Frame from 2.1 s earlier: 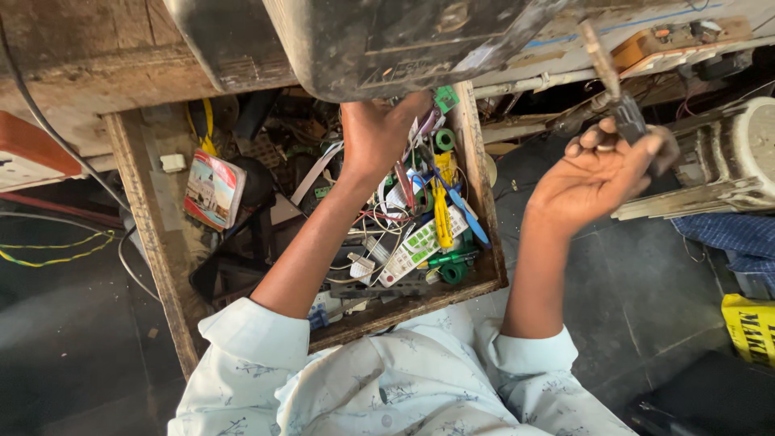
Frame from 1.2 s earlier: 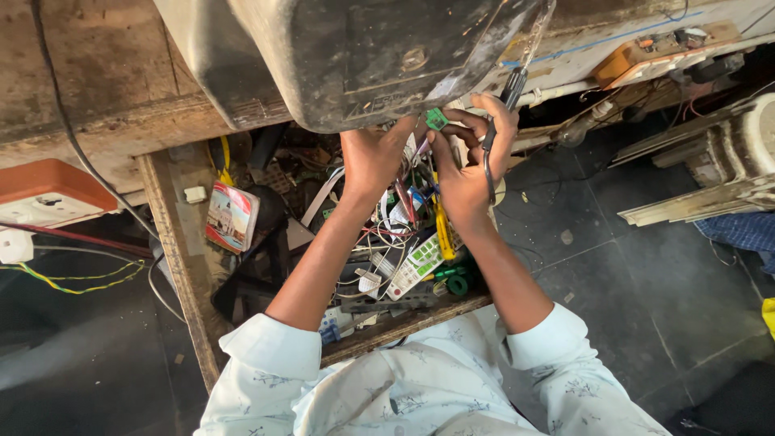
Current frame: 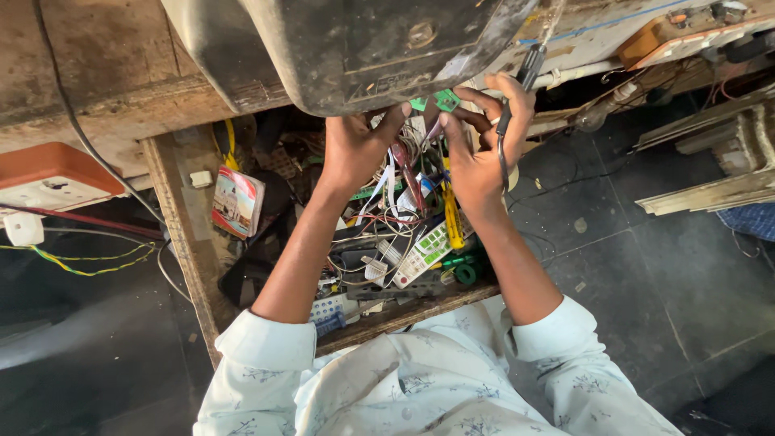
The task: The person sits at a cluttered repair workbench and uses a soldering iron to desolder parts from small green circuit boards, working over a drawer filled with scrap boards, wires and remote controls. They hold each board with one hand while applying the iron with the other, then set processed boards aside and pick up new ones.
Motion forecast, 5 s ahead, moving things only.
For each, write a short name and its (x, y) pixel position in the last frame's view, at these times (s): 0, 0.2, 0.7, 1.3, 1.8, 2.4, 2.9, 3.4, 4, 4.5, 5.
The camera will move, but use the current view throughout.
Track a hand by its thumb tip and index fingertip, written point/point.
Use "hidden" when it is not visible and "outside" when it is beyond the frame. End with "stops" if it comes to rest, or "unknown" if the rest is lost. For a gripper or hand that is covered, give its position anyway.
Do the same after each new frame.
black-handled soldering iron: (532, 63) (527, 62) (507, 156) (468, 162) (466, 163) (464, 160) (463, 161) (463, 164) (519, 67) (510, 58) (516, 50)
small square green circuit board with ribbon cable: (446, 99) (441, 101) (431, 101) (431, 101) (431, 101) (431, 101) (431, 101) (431, 101) (420, 106) (413, 109) (438, 104)
left hand: (405, 107)/(397, 82) (405, 109)/(400, 84) (410, 112)/(390, 77) (408, 113)/(383, 79) (408, 112)/(381, 78) (403, 109)/(385, 82) (400, 109)/(380, 82) (390, 108)/(369, 82) (382, 108)/(360, 81) (385, 106)/(364, 80) (395, 95)/(416, 65)
right hand: (443, 116)/(496, 79) (448, 117)/(492, 85) (517, 193)/(532, 158) (475, 195)/(478, 170) (471, 195)/(474, 168) (472, 191)/(475, 167) (472, 193)/(476, 170) (477, 197)/(476, 173) (413, 104)/(466, 84) (421, 92)/(462, 70) (438, 91)/(470, 70)

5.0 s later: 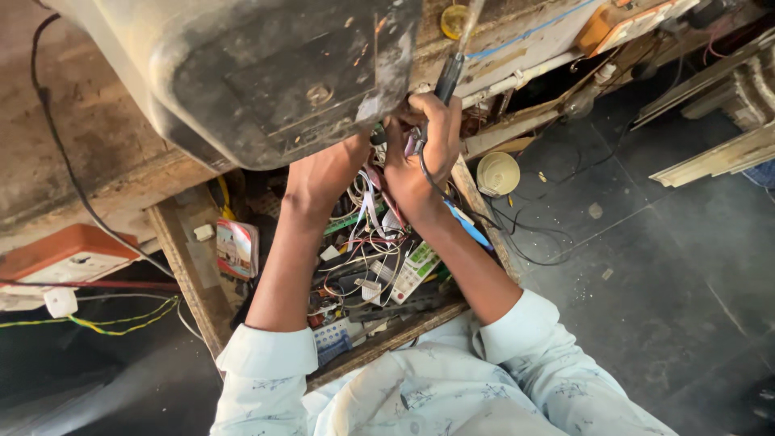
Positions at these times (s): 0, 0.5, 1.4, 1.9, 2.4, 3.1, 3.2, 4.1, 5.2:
black-handled soldering iron: (452, 69) outside (494, 84) (487, 80) (490, 75) (520, 18) (523, 12) (472, 71) (473, 56)
small square green circuit board with ribbon cable: (378, 133) (380, 132) (377, 132) (375, 133) (376, 133) (375, 134) (376, 134) (386, 130) (389, 120)
small round yellow flux tin: (457, 22) (456, 23) (403, 121) (397, 118) (399, 116) hidden hidden hidden hidden
left hand: (359, 127)/(371, 97) (355, 126)/(365, 97) (364, 114)/(363, 84) (363, 117)/(366, 92) (364, 118)/(365, 91) (358, 126)/(361, 96) (359, 127)/(360, 97) (363, 128)/(360, 113) (364, 128)/(358, 117)
right hand: (393, 118)/(413, 95) (456, 37)/outside (399, 144)/(442, 111) (388, 135)/(433, 103) (392, 133)/(438, 101) (484, 9)/outside (478, 25)/outside (402, 131)/(434, 103) (407, 119)/(437, 94)

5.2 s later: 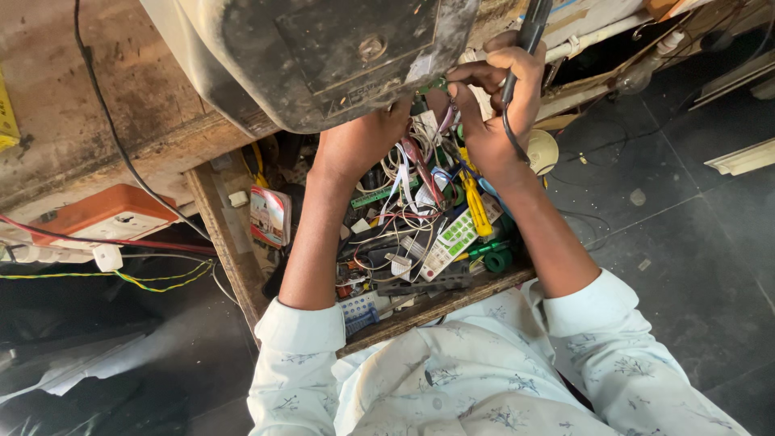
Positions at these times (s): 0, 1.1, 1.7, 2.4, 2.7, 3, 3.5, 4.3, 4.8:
black-handled soldering iron: (536, 15) (547, 120) (522, 114) (527, 108) (525, 111) (527, 112) (527, 111) (549, 28) (544, 29)
small square green circuit board with ribbon cable: (437, 85) (453, 84) (453, 82) (451, 82) (452, 80) (453, 82) (451, 83) stops
left hand: (405, 95)/(400, 83) (417, 89)/(417, 67) (419, 88)/(418, 72) (422, 82)/(423, 67) (420, 82)/(422, 68) (421, 83)/(421, 66) (421, 83)/(422, 66) (420, 90)/(419, 66) (416, 91)/(415, 70)
right hand: (454, 86)/(491, 58) (589, 150)/(596, 114) (548, 139)/(562, 107) (553, 126)/(564, 100) (547, 131)/(561, 106) (555, 130)/(564, 103) (554, 131)/(564, 104) (463, 91)/(521, 50) (460, 91)/(517, 48)

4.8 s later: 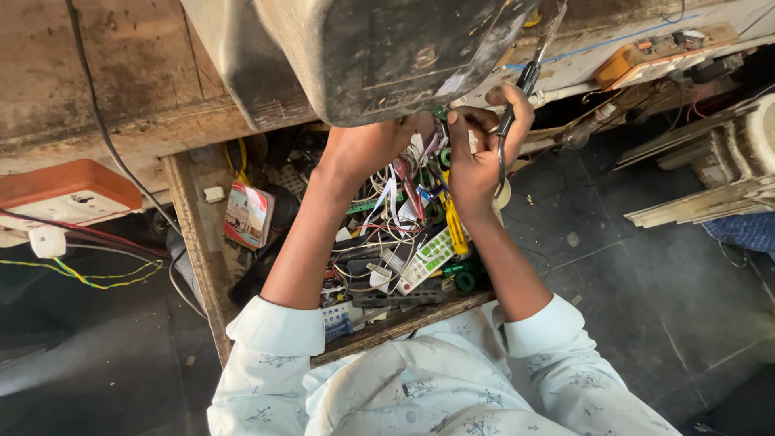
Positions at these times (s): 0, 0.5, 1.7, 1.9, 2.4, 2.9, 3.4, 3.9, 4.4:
black-handled soldering iron: (529, 75) (529, 77) (530, 75) (529, 74) (543, 129) (515, 145) (513, 147) (521, 147) (522, 149)
right hand: (451, 118)/(505, 87) (452, 119)/(507, 89) (454, 118)/(508, 88) (455, 118)/(507, 92) (563, 162)/(573, 136) (540, 165)/(546, 148) (534, 168)/(543, 148) (547, 169)/(554, 150) (551, 173)/(557, 153)

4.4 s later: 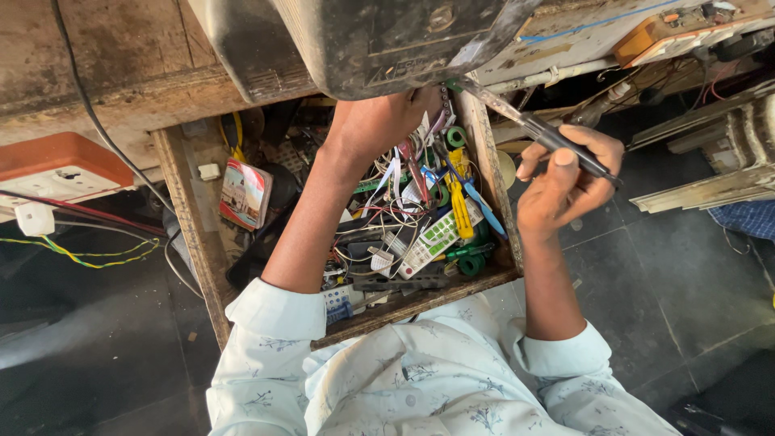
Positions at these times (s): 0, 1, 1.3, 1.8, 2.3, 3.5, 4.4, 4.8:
black-handled soldering iron: (539, 128) (527, 52) (525, 52) (530, 49) (528, 51) (528, 58) (516, 131) (511, 134)
small square green circuit board with ribbon cable: (453, 85) (476, 72) (469, 78) (466, 81) (463, 82) (451, 87) stops
left hand: (428, 80)/(428, 63) (419, 83)/(422, 59) (418, 86)/(417, 61) (419, 87)/(413, 74) (417, 86)/(413, 70) (389, 98)/(382, 75) (407, 106)/(392, 76) (408, 105)/(397, 81)
right hand: (570, 155)/(576, 133) (462, 93)/(501, 64) (459, 94)/(501, 63) (460, 95)/(506, 62) (457, 96)/(506, 63) (491, 107)/(519, 75) (553, 143)/(530, 132) (548, 145)/(526, 136)

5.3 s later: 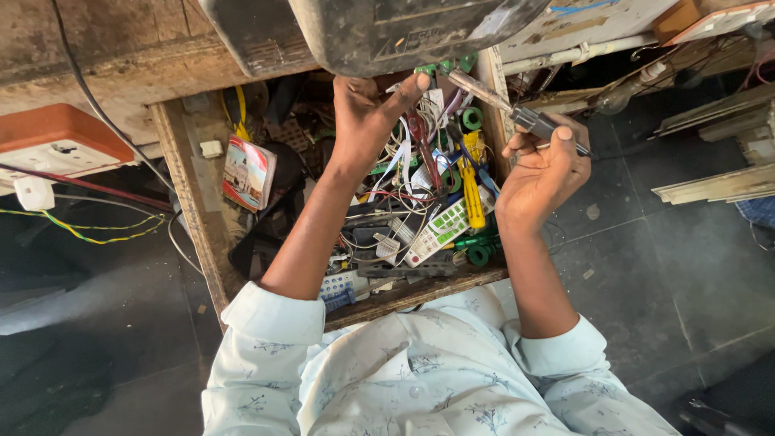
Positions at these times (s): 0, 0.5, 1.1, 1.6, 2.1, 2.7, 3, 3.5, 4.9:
black-handled soldering iron: (527, 119) (523, 117) (521, 115) (530, 119) (668, 42) outside (616, 6) (627, 38) (557, 19)
small narrow green circuit board: (430, 69) (427, 68) (424, 68) (425, 69) (410, 99) (389, 96) hidden hidden (435, 74)
small round yellow flux tin: hidden hidden hidden hidden hidden hidden hidden (531, 69) (474, 57)
left hand: (423, 82)/(416, 61) (420, 82)/(409, 78) (412, 82)/(372, 100) (413, 82)/(381, 97) (397, 105)/(394, 64) (408, 79)/(407, 63) (417, 79)/(420, 61) (410, 73)/(413, 50) (425, 61)/(421, 40)
right hand: (566, 131)/(549, 120) (563, 128)/(541, 121) (563, 126)/(542, 119) (572, 134)/(553, 121) (664, 83)/(686, 43) outside outside (499, 90)/(604, 58) (449, 82)/(527, 31)

